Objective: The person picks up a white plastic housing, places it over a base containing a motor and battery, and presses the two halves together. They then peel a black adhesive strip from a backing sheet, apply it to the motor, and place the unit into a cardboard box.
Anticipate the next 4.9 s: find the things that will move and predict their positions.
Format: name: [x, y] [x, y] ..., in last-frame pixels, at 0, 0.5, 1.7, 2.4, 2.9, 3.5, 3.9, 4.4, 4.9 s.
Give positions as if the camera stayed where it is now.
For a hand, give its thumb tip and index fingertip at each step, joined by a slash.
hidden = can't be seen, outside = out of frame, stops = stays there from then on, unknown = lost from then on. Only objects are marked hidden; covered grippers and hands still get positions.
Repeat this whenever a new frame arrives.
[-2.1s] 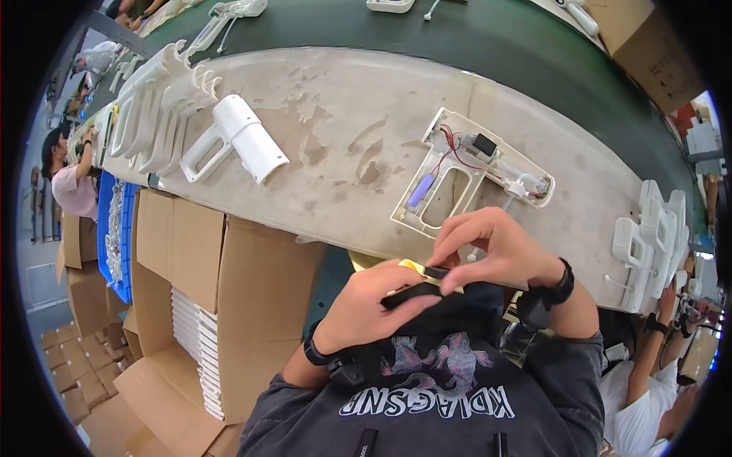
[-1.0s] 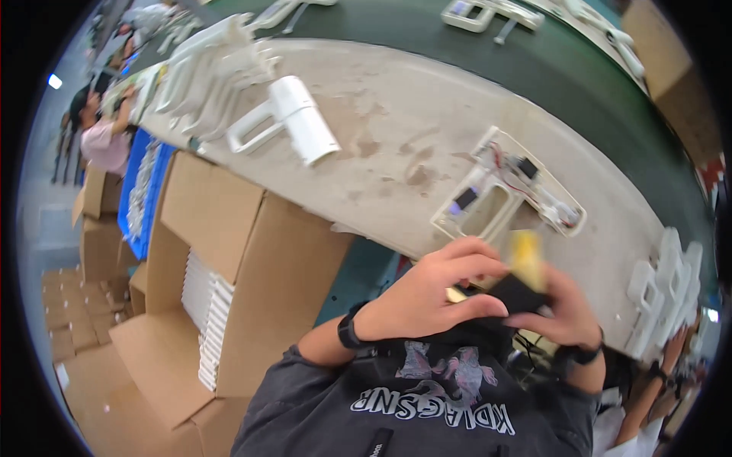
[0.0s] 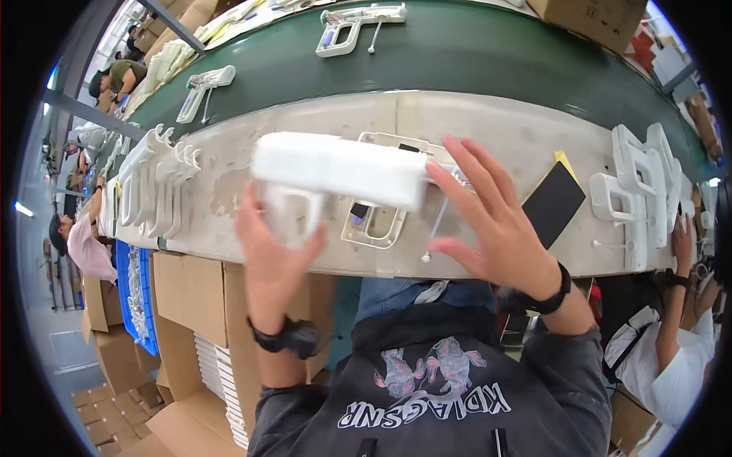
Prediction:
black adhesive foam sheet with yellow backing: [549, 206] [549, 206] [549, 206] [549, 206] [549, 206] [549, 206] [526, 232] [459, 255] [369, 256]
white plastic housing cover: [332, 174] [404, 159] [408, 167] [679, 159] [662, 161] stops
white base with motor and battery: [383, 215] [403, 183] [409, 185] [676, 167] hidden hidden hidden hidden hidden
white base with motor and battery: [357, 25] [357, 25] [357, 25] [357, 25] [357, 25] [374, 18] [388, 117] [417, 166] [417, 166]
left hand: [318, 230]/[251, 183] [372, 158]/[349, 108] [375, 180]/[377, 138] [394, 126]/[395, 102] [375, 65]/[338, 47] [370, 38]/[327, 27] [379, 166]/[328, 143] [425, 265]/[403, 232] [391, 265]/[393, 247]
right hand: [444, 228]/[438, 166] [464, 190]/[461, 141] [455, 189]/[454, 149] [687, 192]/[682, 190] [671, 194]/[666, 216] [541, 223]/[573, 180] [557, 224]/[565, 186] [474, 272]/[444, 220] [429, 244]/[414, 220]

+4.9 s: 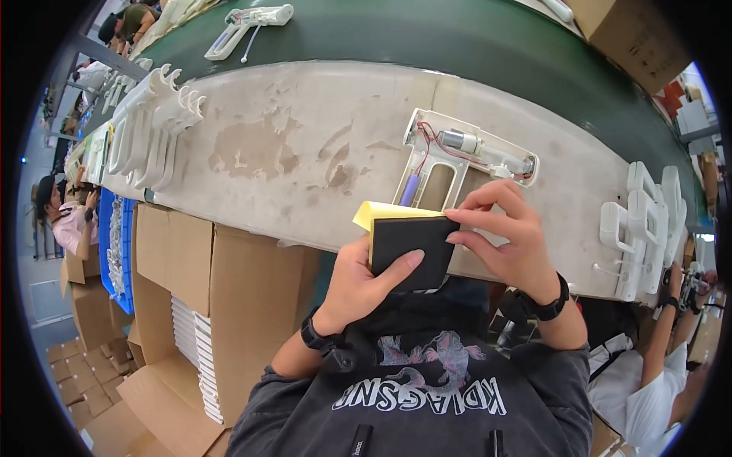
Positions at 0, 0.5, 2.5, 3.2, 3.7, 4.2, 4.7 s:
black adhesive foam sheet with yellow backing: [409, 247] [389, 275] [373, 270] [325, 146] [346, 122] stops
white plastic housing cover: hidden hidden hidden hidden [138, 102] [138, 102] [125, 117]
small black foam strip: hidden [456, 161] [469, 136] [469, 136] [469, 141] stops
left hand: [415, 254]/[417, 235] [396, 290]/[400, 262] [372, 277]/[374, 256] [308, 103]/[297, 96] [334, 164]/[331, 146] [308, 168]/[303, 150] [143, 131]/[116, 137]
right hand: [456, 239]/[451, 213] [461, 182]/[459, 160] [430, 199]/[406, 185] [503, 186]/[494, 173] [471, 149]/[467, 131] [476, 147]/[475, 130] [528, 164]/[524, 152]

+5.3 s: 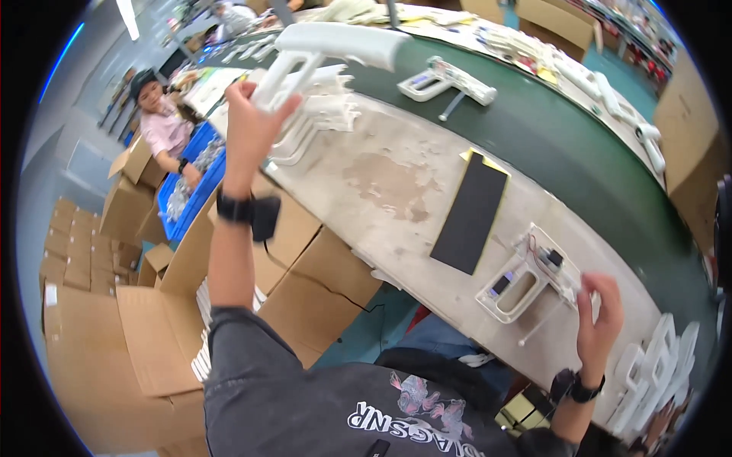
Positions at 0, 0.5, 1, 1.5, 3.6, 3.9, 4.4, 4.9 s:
white plastic housing cover: [326, 49] [576, 239] [561, 261] [554, 261] [684, 358] stops
white base with motor and battery: [448, 80] [448, 80] [448, 80] [448, 80] [461, 88] [515, 122] [534, 247] [533, 252]
left hand: [300, 103]/[252, 89] [498, 277]/[482, 232] [514, 242]/[533, 214] [514, 250]/[534, 223] [442, 103]/[418, 70] [485, 143]/[456, 105] [497, 283]/[486, 250] [470, 201]/[440, 161]
right hand: [579, 293]/[588, 273] [574, 288]/[606, 253] [566, 293]/[590, 267] [561, 303]/[582, 269] unknown

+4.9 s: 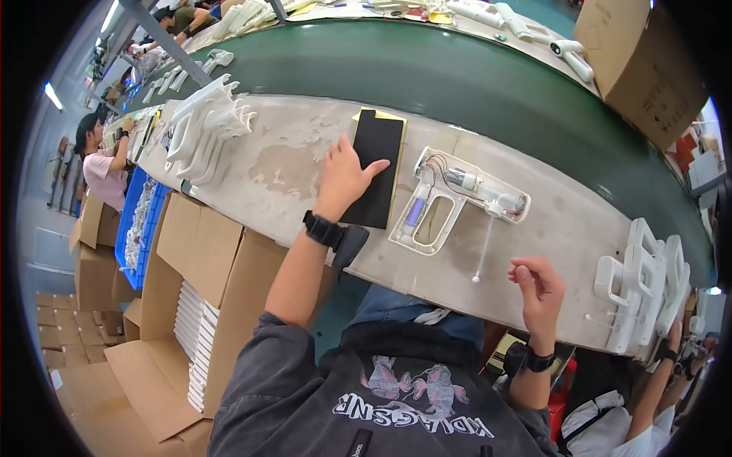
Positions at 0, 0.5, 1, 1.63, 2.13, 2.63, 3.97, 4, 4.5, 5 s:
black adhesive foam sheet with yellow backing: [374, 169] [349, 215] [399, 306] [384, 285] [385, 268] [373, 302] [329, 166] stops
white plastic housing cover: [199, 102] [199, 102] [199, 102] [199, 102] [199, 102] [199, 102] [198, 105] [198, 104] [189, 77] [458, 156]
small black foam strip: hidden hidden [400, 283] [467, 178] [463, 178] [463, 178] [463, 178] [463, 178] [463, 178] hidden
small black foam strip: hidden hidden hidden hidden [415, 238] [415, 236] [416, 212] [416, 212] [416, 212] hidden
left hand: [382, 161]/[343, 132] [359, 226]/[339, 176] [380, 331]/[387, 285] [381, 307]/[369, 247] [383, 289]/[374, 237] [357, 326]/[371, 284] [201, 131]/[163, 130] [199, 133]/[162, 132] [189, 119]/[160, 119] [420, 228]/[380, 182]
right hand: [520, 267]/[515, 262] [463, 260]/[456, 250] [406, 290]/[389, 268] [465, 185]/[467, 160] [422, 258]/[414, 230] [425, 255]/[409, 238] [534, 265]/[523, 253] [532, 266]/[522, 254] [515, 265]/[505, 252] [503, 207]/[519, 159]

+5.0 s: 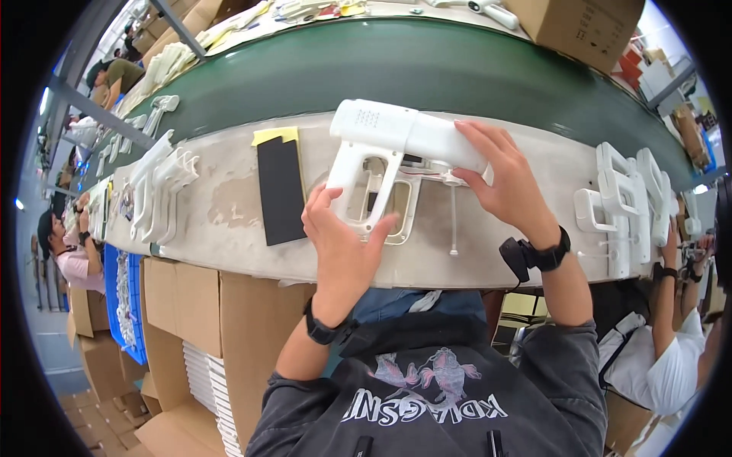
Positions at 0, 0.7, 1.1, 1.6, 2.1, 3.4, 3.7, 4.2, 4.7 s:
white base with motor and battery: [406, 185] [414, 181] [415, 185] [448, 210] [661, 188] hidden hidden hidden hidden
white plastic housing cover: [398, 137] [423, 151] [427, 158] [542, 200] [668, 186] hidden hidden hidden hidden
left hand: [385, 219]/[331, 186] [388, 175]/[386, 137] [389, 182]/[384, 146] [418, 198]/[409, 122] [381, 160]/[390, 138] [162, 193]/[129, 191] [156, 202]/[131, 202] [158, 214]/[130, 216] [155, 212]/[129, 217]
right hand: [462, 173]/[463, 121] [472, 188]/[468, 151] [473, 178]/[464, 151] [515, 222]/[508, 186] [681, 233]/[676, 227] [492, 232]/[485, 220] [496, 215]/[492, 212] stops

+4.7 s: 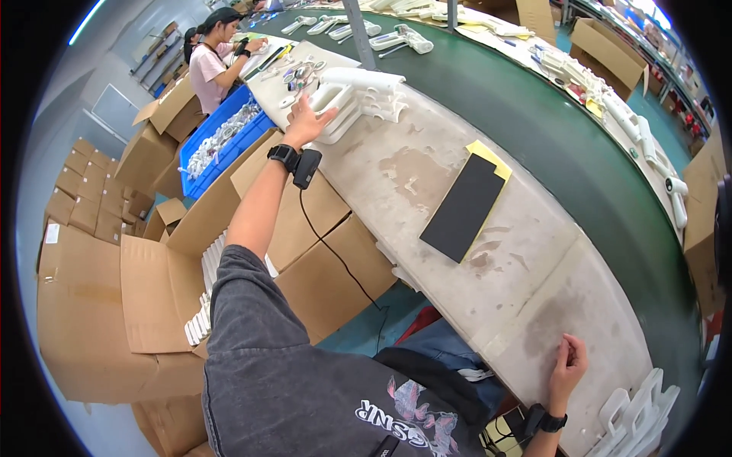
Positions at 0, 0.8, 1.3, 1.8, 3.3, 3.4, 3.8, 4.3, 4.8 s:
white plastic housing cover: [355, 83] [380, 85] [380, 85] [380, 85] [380, 85] [380, 85] [380, 85] [380, 85] hidden
bunch of white housing covers: hidden hidden [317, 221] [317, 221] [319, 211] [317, 211] [321, 212] [309, 213] [266, 197]
large cardboard box with flaps: [269, 251] [269, 251] [250, 260] [256, 257] [272, 248] stops
left hand: [337, 112]/[306, 93] [263, 252]/[251, 255] [264, 177]/[275, 182] [315, 178]/[322, 170] [331, 235]/[311, 206] [330, 234]/[310, 206] [333, 235]/[312, 205] [323, 231]/[303, 202] [270, 207]/[250, 174]
right hand: [565, 341]/[564, 338] [557, 284]/[558, 283] [430, 275]/[420, 268] [334, 216]/[336, 185] [358, 211]/[325, 199] [356, 210]/[325, 198] [370, 210]/[330, 192] [351, 206]/[316, 187] [290, 168]/[257, 150]

